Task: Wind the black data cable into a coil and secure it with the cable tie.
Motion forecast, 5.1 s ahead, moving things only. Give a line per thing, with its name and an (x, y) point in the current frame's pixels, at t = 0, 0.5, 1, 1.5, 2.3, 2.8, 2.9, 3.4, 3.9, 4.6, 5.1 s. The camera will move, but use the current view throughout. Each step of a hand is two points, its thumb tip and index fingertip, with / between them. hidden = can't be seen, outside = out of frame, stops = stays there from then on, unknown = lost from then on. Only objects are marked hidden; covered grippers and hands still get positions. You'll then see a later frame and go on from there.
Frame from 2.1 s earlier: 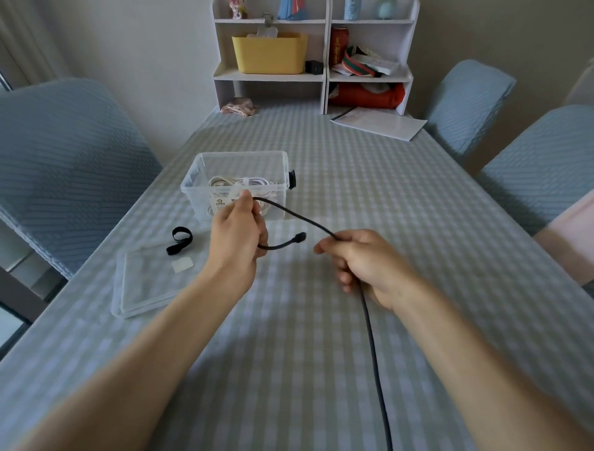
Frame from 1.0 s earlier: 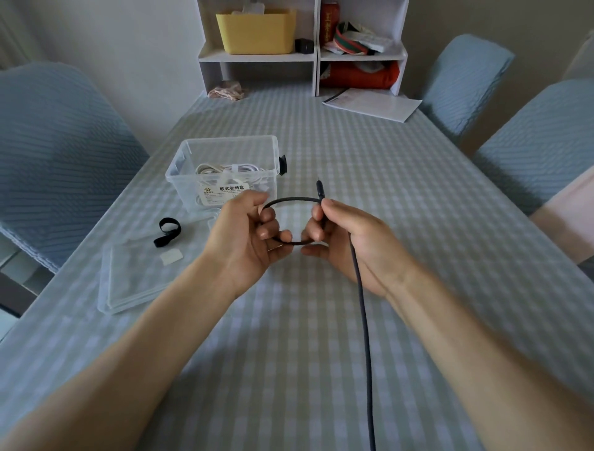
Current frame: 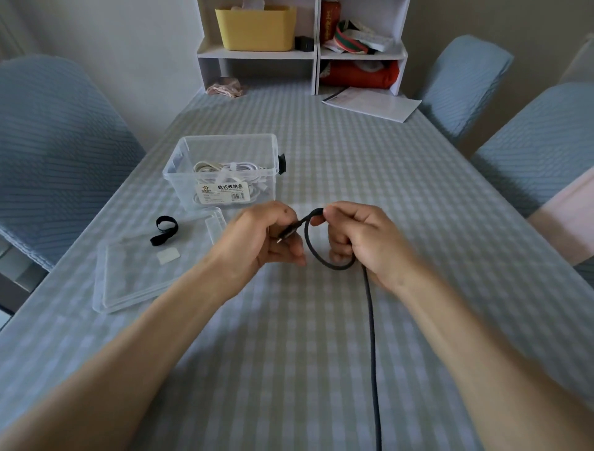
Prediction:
black data cable: (339, 267) (326, 247) (311, 208) (323, 232) (317, 257) (300, 237) (302, 221) (312, 191) (317, 197) (321, 244) (321, 253)
left hand: (290, 216)/(301, 230) (283, 199)/(287, 221) (240, 185)/(250, 201) (277, 188)/(289, 206) (294, 204)/(303, 225) (241, 200)/(227, 200) (236, 197)/(229, 196) (287, 197)/(288, 252) (258, 195)/(264, 205) (277, 199)/(295, 219) (283, 204)/(285, 236)
right hand: (324, 209)/(311, 226) (310, 230)/(298, 234) (319, 225)/(312, 241) (320, 210)/(309, 223) (308, 217)/(300, 231) (310, 257)/(307, 275) (315, 238)/(311, 253) (347, 194)/(333, 202) (332, 214)/(319, 224) (322, 206)/(313, 228) (313, 215)/(312, 235)

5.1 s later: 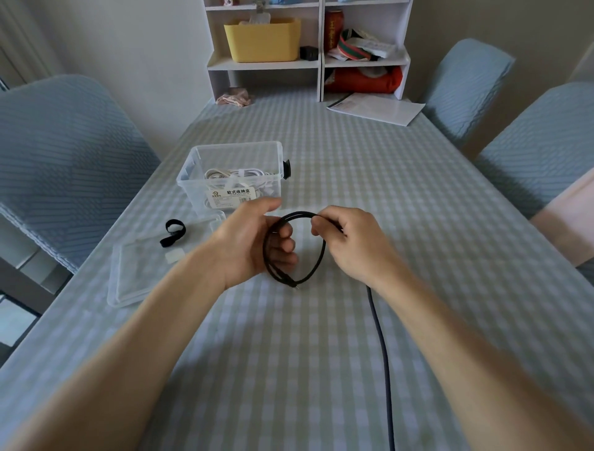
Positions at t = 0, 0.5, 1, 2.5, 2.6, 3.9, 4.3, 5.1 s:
black data cable: (322, 253) (317, 252) (309, 190) (292, 250) (293, 243) (317, 207) (324, 200) (303, 245)
left hand: (286, 207)/(287, 237) (295, 213)/(274, 231) (228, 186)/(214, 201) (253, 173)/(271, 194) (267, 184)/(279, 212) (237, 182)/(237, 197) (276, 184)/(250, 216) (287, 195)/(305, 210)
right hand: (314, 217)/(313, 236) (315, 220)/(317, 235) (345, 198)/(344, 207) (293, 253)/(284, 255) (294, 249)/(291, 251) (327, 225)/(324, 237) (344, 209)/(330, 219) (310, 251)/(312, 255)

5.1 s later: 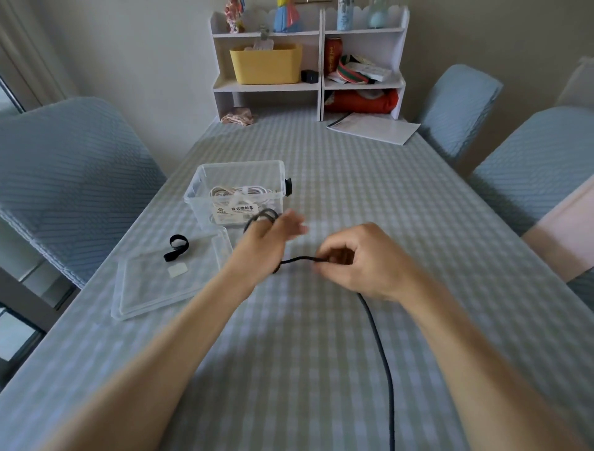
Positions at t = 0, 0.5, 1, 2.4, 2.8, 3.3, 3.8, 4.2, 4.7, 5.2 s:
black data cable: (306, 259) (327, 238) (310, 265) (320, 278) (323, 271) (330, 266) (339, 236) (343, 233) (338, 234) (332, 234)
left hand: (292, 211)/(308, 225) (319, 239)/(290, 265) (300, 227)/(270, 244) (306, 215)/(293, 239) (307, 226)/(303, 243) (298, 226)/(309, 237) (355, 274)/(327, 285) (302, 240)/(300, 255) (294, 238)/(287, 244) (302, 225)/(307, 230)
right hand: (313, 265)/(315, 269) (329, 238)/(350, 249) (306, 255)/(295, 231) (324, 236)/(313, 250) (328, 225)/(328, 242) (326, 236)/(323, 248) (350, 212)/(343, 221) (370, 207)/(364, 216) (368, 209)/(358, 220) (359, 216)/(351, 231)

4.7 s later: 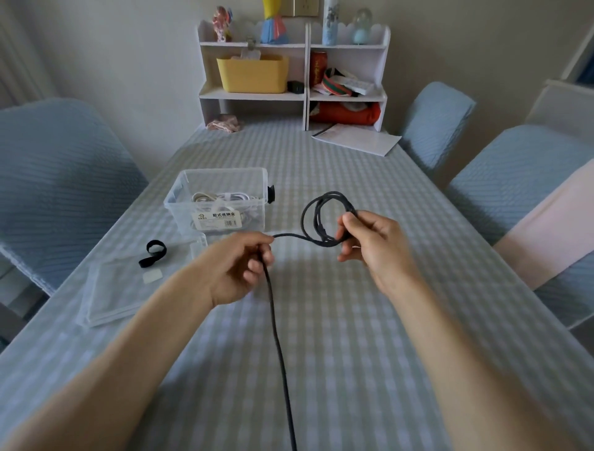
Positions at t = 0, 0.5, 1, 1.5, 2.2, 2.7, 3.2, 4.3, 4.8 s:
black data cable: (316, 240) (311, 240) (298, 266) (289, 264) (282, 264) (261, 263) (265, 263) (300, 283) (296, 295)
left hand: (272, 243)/(265, 249) (280, 231)/(286, 236) (305, 242)/(285, 197) (283, 218)/(271, 239) (252, 230)/(251, 232) (236, 233)/(235, 234) (231, 236)/(239, 241) (291, 243)/(283, 251) (299, 253)/(287, 255)
right hand: (345, 216)/(335, 226) (337, 223)/(329, 237) (317, 232)/(312, 249) (311, 236)/(300, 245) (306, 243)/(302, 248) (271, 323)/(266, 300) (316, 303)/(294, 236) (340, 284)/(321, 274) (297, 286)/(304, 293)

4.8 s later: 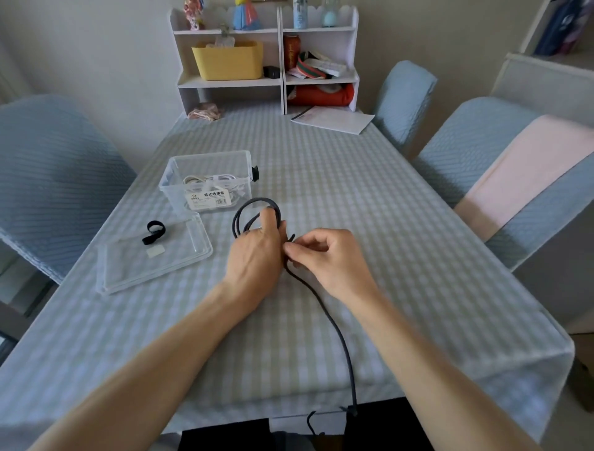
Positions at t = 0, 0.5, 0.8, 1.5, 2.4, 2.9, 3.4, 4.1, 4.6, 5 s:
black data cable: (283, 256) (295, 247) (281, 253) (289, 253) (274, 238) (281, 258) (284, 260) (282, 263) (259, 235) (238, 206)
left hand: (284, 221)/(274, 224) (273, 229)/(266, 241) (252, 223)/(246, 244) (263, 225)/(272, 253) (252, 200)/(256, 214) (262, 208)/(263, 232) (265, 212)/(251, 239) (261, 215)/(240, 243) (217, 209)/(208, 226) (199, 191)/(189, 202)
right hand: (283, 246)/(290, 252) (329, 240)/(317, 254) (309, 245)/(325, 260) (311, 208)/(306, 239) (265, 214)/(274, 227) (270, 230)/(270, 242) (276, 231)/(283, 243) (277, 238)/(298, 252) (270, 250)/(271, 259) (300, 211)/(293, 216)

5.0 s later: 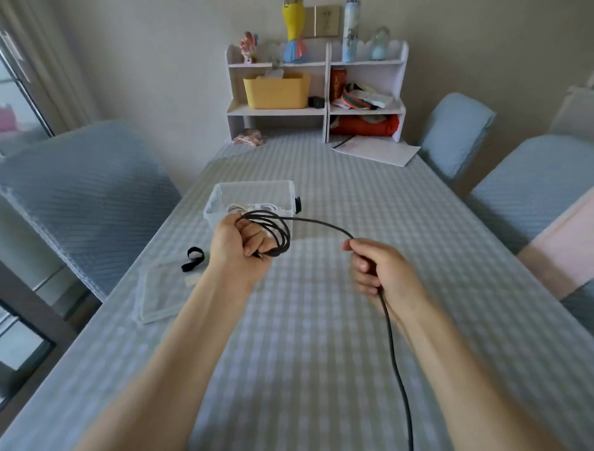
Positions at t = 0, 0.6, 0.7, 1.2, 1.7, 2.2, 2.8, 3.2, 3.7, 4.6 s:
black data cable: (285, 234) (330, 276) (334, 282) (336, 309) (333, 290) (335, 291) (327, 254) (328, 258) (336, 314) (347, 310)
left hand: (247, 215)/(238, 228) (308, 229)/(288, 251) (315, 233)/(294, 256) (329, 234)/(315, 273) (323, 223)/(318, 250) (321, 233)/(305, 256) (286, 215)/(283, 241) (293, 216)/(291, 249) (345, 256)/(318, 275) (346, 249)/(331, 276)
right hand: (350, 244)/(343, 249) (329, 245)/(318, 255) (326, 248)/(324, 272) (324, 262)/(340, 287) (334, 237)/(337, 264) (332, 241)/(323, 256) (318, 246)/(328, 267) (334, 235)/(317, 256) (326, 271)/(322, 279) (329, 258)/(331, 284)

